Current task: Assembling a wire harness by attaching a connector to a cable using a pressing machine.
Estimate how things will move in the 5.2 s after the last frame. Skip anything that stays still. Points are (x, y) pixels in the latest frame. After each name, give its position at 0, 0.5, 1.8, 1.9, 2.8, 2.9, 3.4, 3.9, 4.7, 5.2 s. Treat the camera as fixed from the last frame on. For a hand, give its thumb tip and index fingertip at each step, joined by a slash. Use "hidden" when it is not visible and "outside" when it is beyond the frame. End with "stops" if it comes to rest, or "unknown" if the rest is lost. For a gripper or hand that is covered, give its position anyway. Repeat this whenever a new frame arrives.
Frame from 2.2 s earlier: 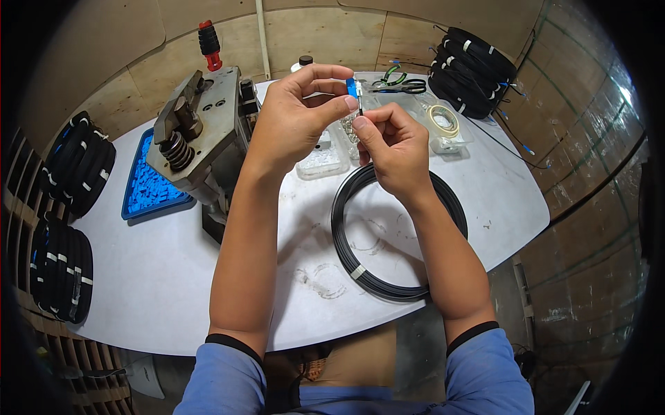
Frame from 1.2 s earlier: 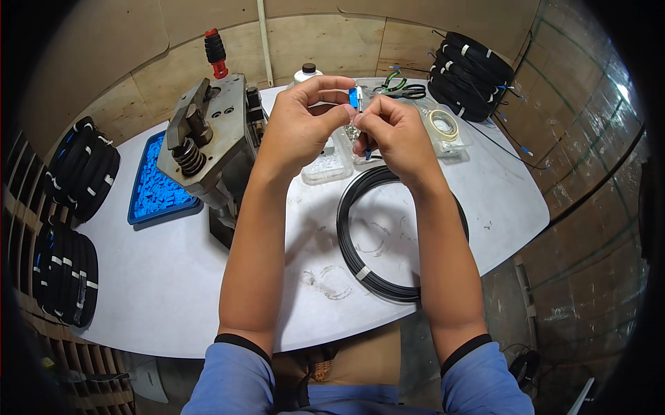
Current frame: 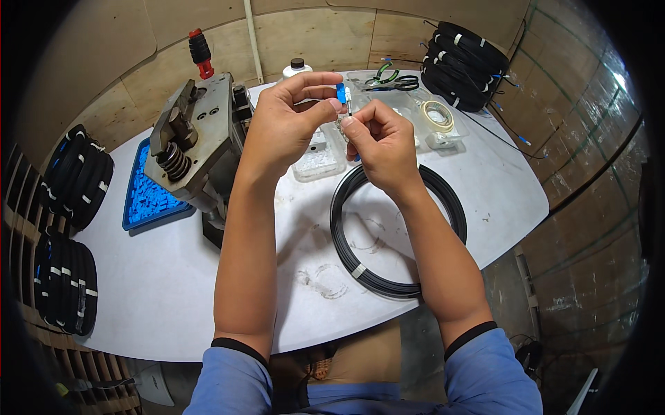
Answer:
coiled black cable with white connector tip: (398, 228) hidden (394, 215) stops
left hand: (342, 103)/(340, 80) (337, 99)/(334, 80) (331, 94)/(326, 76) (332, 96)/(329, 77) (336, 94)/(334, 76) unknown

